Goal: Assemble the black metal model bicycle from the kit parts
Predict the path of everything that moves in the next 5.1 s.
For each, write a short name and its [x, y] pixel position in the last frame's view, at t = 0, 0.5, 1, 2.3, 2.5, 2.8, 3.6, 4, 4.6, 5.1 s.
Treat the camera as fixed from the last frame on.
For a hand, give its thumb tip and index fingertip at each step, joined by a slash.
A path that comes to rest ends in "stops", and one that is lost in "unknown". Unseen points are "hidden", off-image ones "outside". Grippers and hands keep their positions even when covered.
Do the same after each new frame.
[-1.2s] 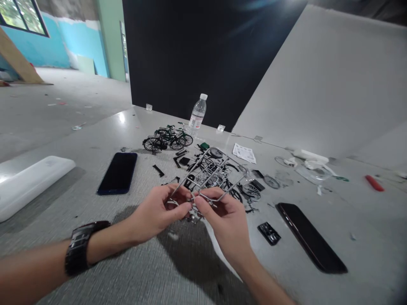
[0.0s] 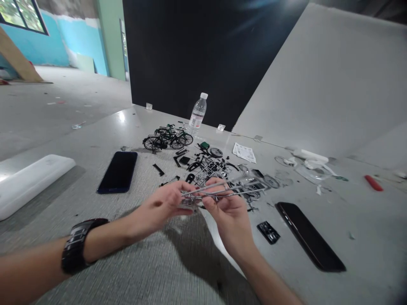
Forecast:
silver plastic parts sprue: [216, 192] [213, 213] [210, 199] [207, 205] [208, 207] [208, 207] [208, 208] [205, 206] [205, 214] [199, 218]
left hand: [184, 183]/[197, 193] [195, 193]/[192, 194] [194, 196]/[192, 189] [190, 190]/[195, 201] [190, 187]/[196, 197] [187, 181]/[193, 195] [190, 189]/[194, 199] [194, 199]/[194, 201] [189, 200]/[193, 205] [183, 205]/[185, 209]
right hand: [203, 195]/[204, 196] [214, 186]/[214, 179] [242, 172]/[226, 169] [202, 193]/[202, 190] [203, 192]/[202, 189] [204, 193]/[203, 189] [203, 193]/[202, 188] [202, 194]/[202, 192] [195, 202]/[197, 201] [192, 204]/[191, 204]

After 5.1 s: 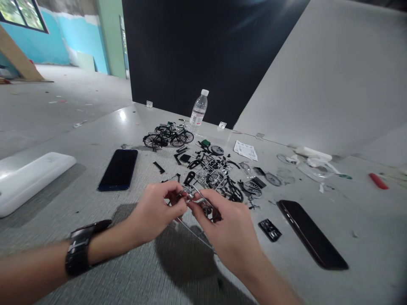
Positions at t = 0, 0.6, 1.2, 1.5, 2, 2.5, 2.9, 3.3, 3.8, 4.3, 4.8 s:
silver plastic parts sprue: [200, 215] [206, 209] [226, 241] [225, 240] [236, 242] [242, 238] [234, 248] [234, 243] [233, 244] [235, 236] [234, 241]
left hand: [183, 202]/[185, 206] [193, 193]/[194, 191] [193, 190]/[194, 193] [194, 192]/[194, 193] [197, 191]/[190, 197] [195, 192]/[189, 199] [196, 191]/[190, 198] [196, 191]/[189, 199] [195, 189]/[187, 196] [193, 189]/[187, 196] [194, 191]/[190, 198]
right hand: [193, 201]/[191, 202] [199, 194]/[201, 190] [220, 179]/[205, 189] [194, 201]/[197, 204] [196, 198]/[195, 192] [201, 199]/[194, 193] [194, 197]/[199, 203] [192, 196]/[197, 193] [191, 197]/[199, 196] [190, 195]/[190, 190] [194, 197]/[194, 195]

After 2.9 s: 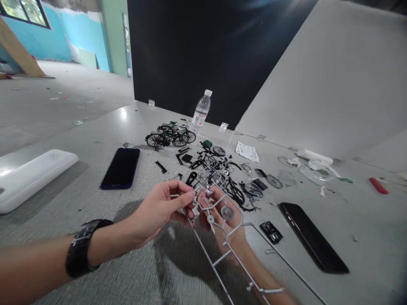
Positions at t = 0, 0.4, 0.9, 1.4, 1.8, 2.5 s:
silver plastic parts sprue: [238, 250] [238, 246] [237, 246] [239, 239] stops
right hand: [198, 198]/[202, 204] [196, 197]/[201, 194] [195, 198]/[202, 197] [194, 196]/[193, 191] [198, 198]/[197, 196] [198, 195]/[197, 191]

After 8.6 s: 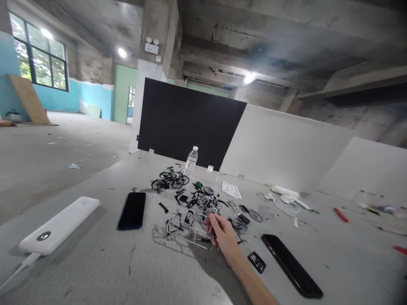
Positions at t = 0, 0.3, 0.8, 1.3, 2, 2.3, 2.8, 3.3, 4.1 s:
silver plastic parts sprue: [189, 228] [192, 226] [195, 223] [195, 221] [191, 219] [189, 220] [189, 222] [191, 233] [186, 236]
right hand: [210, 212]/[205, 224] [214, 211]/[208, 221] [219, 209]/[213, 217] [218, 210]/[212, 218] [211, 215]/[205, 222] [207, 218]/[203, 224] [191, 215]/[192, 200] [186, 218]/[192, 223] [183, 206]/[186, 214]

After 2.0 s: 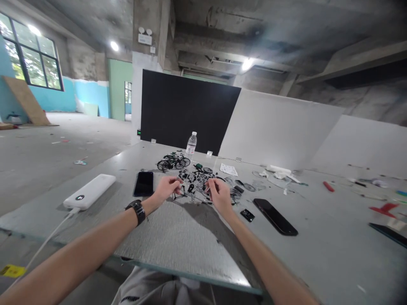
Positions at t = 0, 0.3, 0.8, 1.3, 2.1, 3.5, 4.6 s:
silver plastic parts sprue: [194, 186] [192, 187] [193, 187] [195, 195] [190, 196] [197, 194] [205, 187]
left hand: [183, 180]/[183, 182] [182, 180]/[182, 181] [187, 184]/[187, 188] [189, 185]/[189, 188] [185, 176]/[185, 180] [185, 177]/[184, 178] [180, 208]/[176, 207]
right hand: [210, 179]/[206, 187] [207, 181]/[203, 188] [193, 180]/[194, 170] [190, 184]/[195, 187] [187, 175]/[190, 181] [191, 178]/[192, 182] [198, 171]/[203, 175]

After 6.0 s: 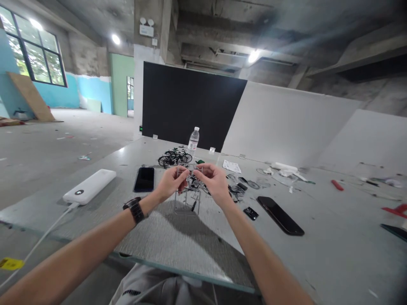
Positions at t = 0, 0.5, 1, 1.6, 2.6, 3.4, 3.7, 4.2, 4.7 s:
right hand: [194, 170]/[195, 168] [189, 175]/[194, 166] [196, 169]/[194, 174] [192, 176]/[192, 174] [195, 170]/[194, 171] [191, 176]/[192, 173] [194, 171]/[194, 171] [191, 175]/[191, 173] [205, 168]/[201, 166]

